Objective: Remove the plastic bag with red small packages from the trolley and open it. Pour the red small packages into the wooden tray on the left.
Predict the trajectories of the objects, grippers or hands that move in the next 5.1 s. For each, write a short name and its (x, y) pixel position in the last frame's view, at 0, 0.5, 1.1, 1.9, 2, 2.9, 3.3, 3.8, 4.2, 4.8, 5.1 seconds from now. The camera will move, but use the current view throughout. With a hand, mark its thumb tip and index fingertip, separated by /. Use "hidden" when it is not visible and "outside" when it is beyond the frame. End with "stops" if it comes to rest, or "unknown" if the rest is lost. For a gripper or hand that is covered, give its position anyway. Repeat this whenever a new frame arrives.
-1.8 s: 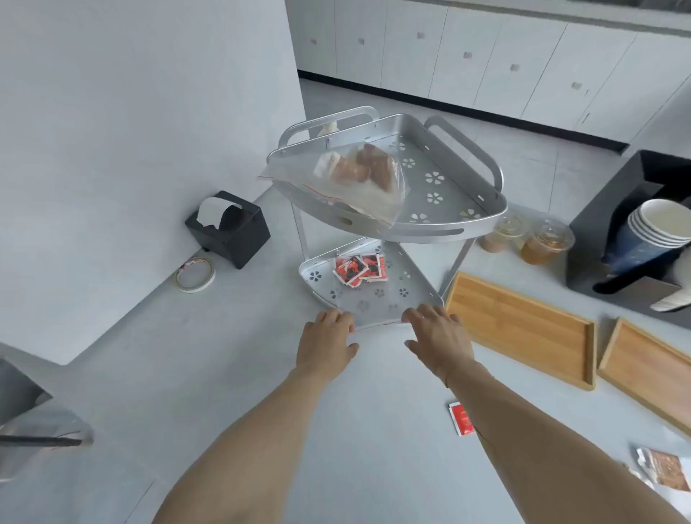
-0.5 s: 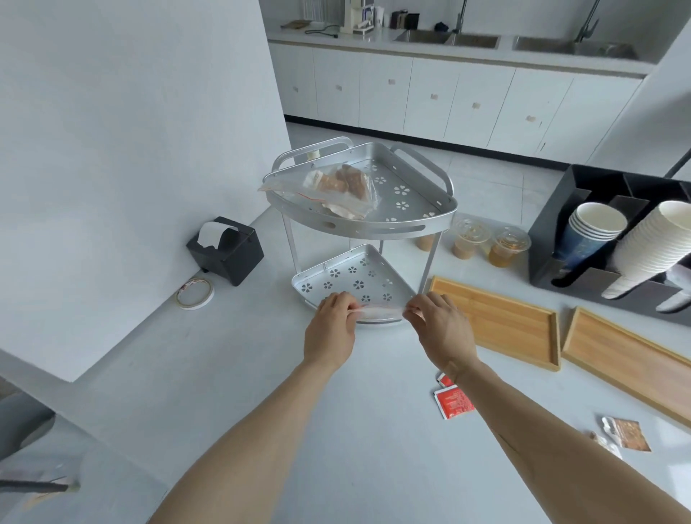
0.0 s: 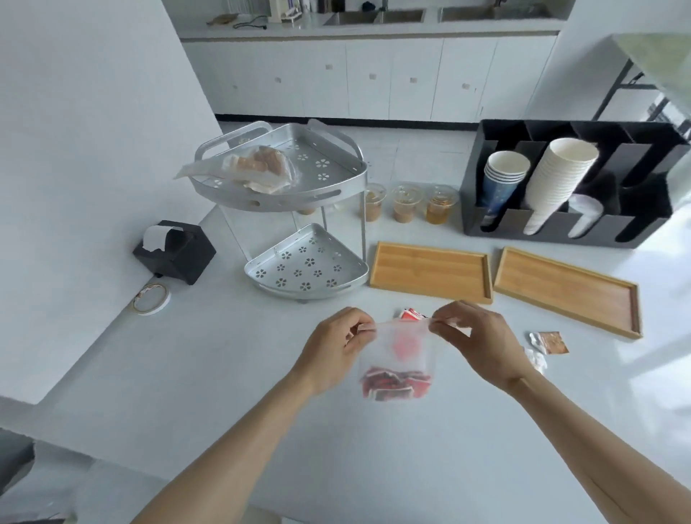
clear zip bag for red packets: (396, 360) (521, 432) (513, 421) (512, 440) (515, 445) (512, 432) (515, 425) (507, 396) (470, 385) (450, 319) (451, 307)
bunch of red packets: (395, 384) (512, 438) hidden hidden hidden hidden hidden (491, 394) (447, 405) (444, 344) (439, 334)
left hand: (373, 332)/(373, 334) (485, 394)/(486, 396) (515, 401)/(504, 427) (518, 434)/(507, 444) (522, 436)/(509, 446) (513, 426)/(512, 438) (502, 415)/(494, 424) (465, 375)/(457, 387) (462, 359)/(463, 377) (411, 342)/(419, 351) (415, 324)/(419, 325)
right hand: (433, 329)/(432, 329) (563, 442)/(570, 442) (543, 440)/(543, 448) (507, 416)/(507, 430) (504, 417)/(510, 432) (518, 432)/(522, 450) (530, 425)/(561, 439) (578, 409)/(609, 419) (484, 383)/(483, 370) (459, 307)/(455, 314) (478, 281)/(474, 283)

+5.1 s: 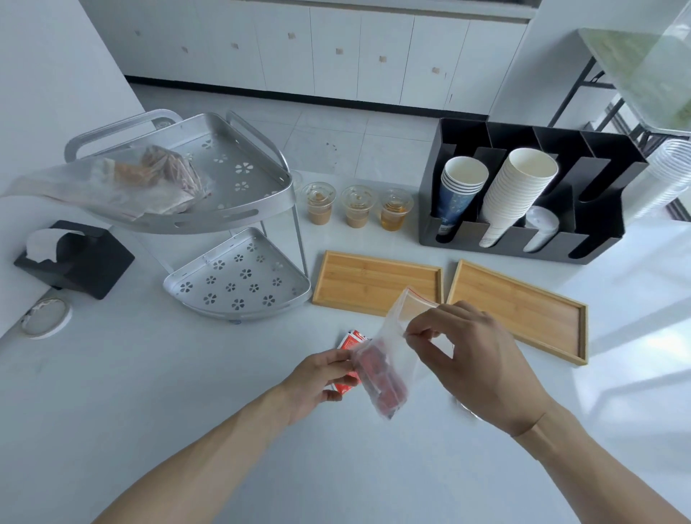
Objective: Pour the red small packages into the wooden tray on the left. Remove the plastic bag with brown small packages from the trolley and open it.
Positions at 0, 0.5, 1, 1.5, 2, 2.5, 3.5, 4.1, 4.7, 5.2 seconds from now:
clear zip bag for red packets: (391, 354) (366, 292) (357, 285) (349, 269) (345, 260) (339, 249) (370, 347) (258, 424) (214, 456) (151, 421)
bunch of red packets: (380, 376) (341, 297) (343, 281) (364, 280) (361, 275) (379, 291) stops
left hand: (355, 363)/(360, 361) (328, 281)/(326, 284) (336, 242)/(337, 244) (356, 208)/(358, 212) (353, 188)/(355, 193) (346, 176)/(355, 181) (318, 335)/(322, 340) (160, 439)/(164, 426) (105, 450)/(121, 430) (111, 422)/(116, 407)
right hand: (419, 336)/(414, 340) (420, 288)/(419, 291) (404, 295)/(403, 299) (382, 291)/(383, 298) (374, 285)/(372, 293) (366, 274)/(366, 280) (434, 375)/(434, 354) (281, 451)/(281, 454) (225, 453)/(236, 471) (236, 425)/(257, 432)

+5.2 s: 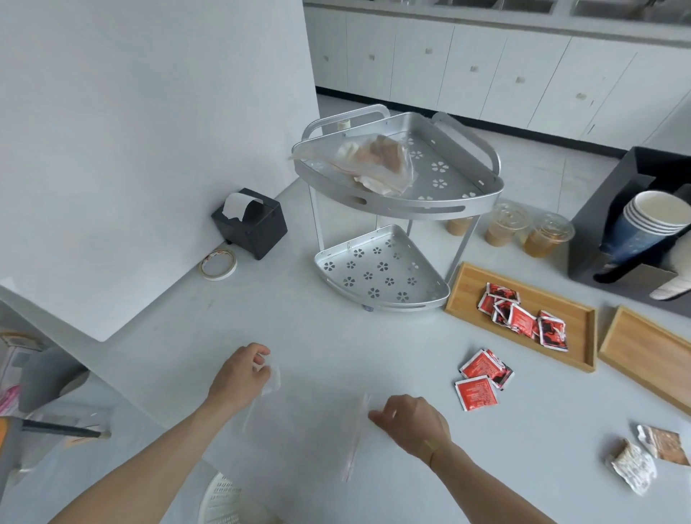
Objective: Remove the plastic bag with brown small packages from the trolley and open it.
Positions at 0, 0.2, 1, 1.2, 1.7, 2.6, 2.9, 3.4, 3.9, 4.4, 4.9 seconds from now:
clear zip bag for brown packets: (362, 162) (362, 162) (357, 167) (367, 161) (464, 147) outside outside outside outside outside outside
bunch of brown and white packets: (375, 157) (375, 157) (373, 165) (375, 170) (456, 182) outside outside outside hidden hidden hidden
left hand: (266, 365)/(270, 353) (277, 328)/(280, 315) (303, 153)/(311, 147) (306, 126)/(315, 130) (407, 50)/(416, 47) outside outside outside outside outside outside
right hand: (374, 404)/(387, 417) (393, 352)/(404, 357) (392, 176)/(395, 162) (414, 142)/(414, 144) (582, 57)/(582, 55) outside outside outside outside outside outside

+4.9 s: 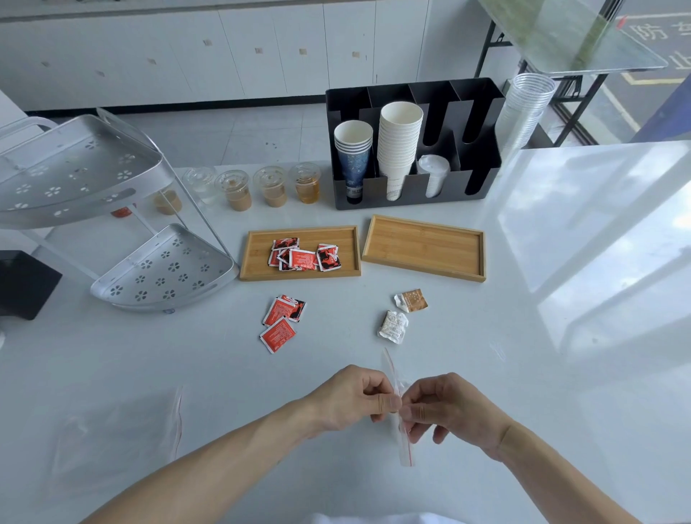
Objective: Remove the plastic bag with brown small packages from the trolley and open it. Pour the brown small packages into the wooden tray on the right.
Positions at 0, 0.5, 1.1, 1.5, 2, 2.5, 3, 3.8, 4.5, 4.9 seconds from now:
clear zip bag for brown packets: (399, 408) (397, 410) (400, 393) (378, 363) (380, 298) (392, 251) (401, 226) (413, 214) (407, 199) (403, 192)
bunch of brown and white packets: hidden hidden (393, 391) (372, 379) (378, 319) (378, 275) (377, 234) (406, 230) (413, 235) (415, 242)
left hand: (403, 401)/(395, 407) (395, 402)/(388, 412) (367, 367)/(352, 380) (384, 332)/(382, 347) (342, 308)/(350, 318) (351, 252)/(354, 250) (364, 195)/(366, 197) (408, 161)/(411, 164) (417, 136)/(421, 143) (397, 130)/(400, 136)
right hand: (399, 410)/(404, 417) (408, 410)/(420, 417) (460, 382)/(475, 389) (394, 352)/(391, 339) (384, 273)/(378, 275) (433, 234)/(433, 236) (440, 232)/(440, 236) (425, 243)/(422, 247) (414, 229)/(412, 233) (419, 223)/(418, 229)

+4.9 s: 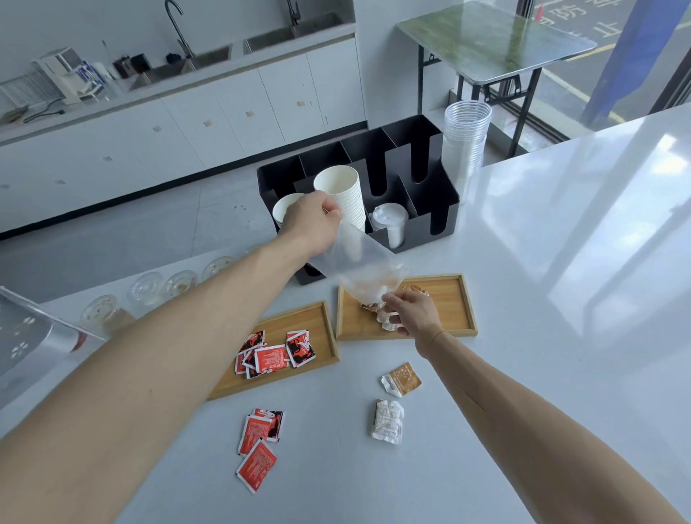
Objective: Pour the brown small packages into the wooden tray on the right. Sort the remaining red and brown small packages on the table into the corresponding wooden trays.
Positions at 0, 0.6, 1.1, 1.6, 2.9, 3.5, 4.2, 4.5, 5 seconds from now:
clear zip bag for brown packets: (358, 265) (279, 410) outside outside outside stops
pair of red packets: (256, 453) (256, 453) (256, 453) (256, 453) (256, 453) (256, 453) (254, 447) (267, 448) (239, 380)
red and black packet: (273, 423) (273, 423) (273, 423) (273, 423) (273, 423) (273, 423) (283, 428) (303, 437) (312, 376)
left hand: (328, 211)/(333, 216) (195, 400)/(208, 400) outside outside (147, 511)/(145, 496) (260, 468)/(237, 461) (256, 451)/(244, 447) (264, 456)/(258, 435) (228, 380)/(238, 366)
right hand: (385, 296)/(385, 304) (314, 400)/(320, 397) outside/(206, 503) outside (247, 499)/(253, 488) (274, 428)/(273, 403) (287, 429)/(289, 413) (310, 441)/(312, 424) (312, 368)/(315, 360)

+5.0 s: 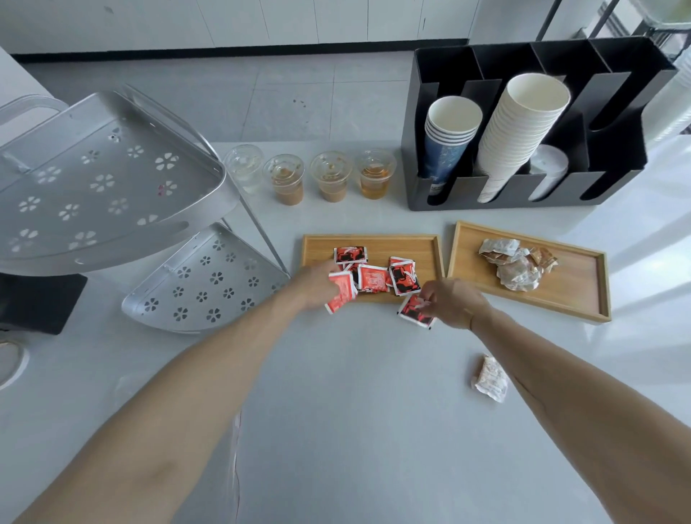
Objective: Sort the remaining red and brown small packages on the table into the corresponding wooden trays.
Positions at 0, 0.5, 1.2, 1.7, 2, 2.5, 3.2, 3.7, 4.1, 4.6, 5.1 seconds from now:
pair of red packets: (340, 291) (339, 264) (333, 265) stops
red and black packet: (417, 310) (401, 269) stops
white-backed brown packet: (491, 378) (491, 378) (491, 378) (491, 378) (491, 378) (507, 379) (490, 359) (491, 266) (486, 262) (477, 261) (477, 261)
brown packet with white end: (512, 343) (512, 343) (512, 343) (512, 343) (512, 343) (510, 345) (567, 357) (581, 294) (563, 288) stops
left hand: (330, 287)/(338, 275) (334, 257)/(329, 249) (373, 289)/(364, 276) (458, 381)/(436, 355) (496, 381)/(467, 359) (506, 379)/(500, 374) (489, 354)/(489, 344) (481, 263)/(492, 253) (483, 258)/(482, 244) (488, 309)/(474, 293) (412, 403)/(398, 384)
right hand: (421, 302)/(421, 294) (404, 260)/(404, 252) (442, 307)/(445, 297) (555, 389)/(550, 372) (558, 362)/(542, 335) (540, 350)/(517, 326) (581, 357)/(579, 360) (602, 289)/(584, 285) (584, 280)/(578, 269) (590, 323)/(585, 312) (523, 394)/(516, 384)

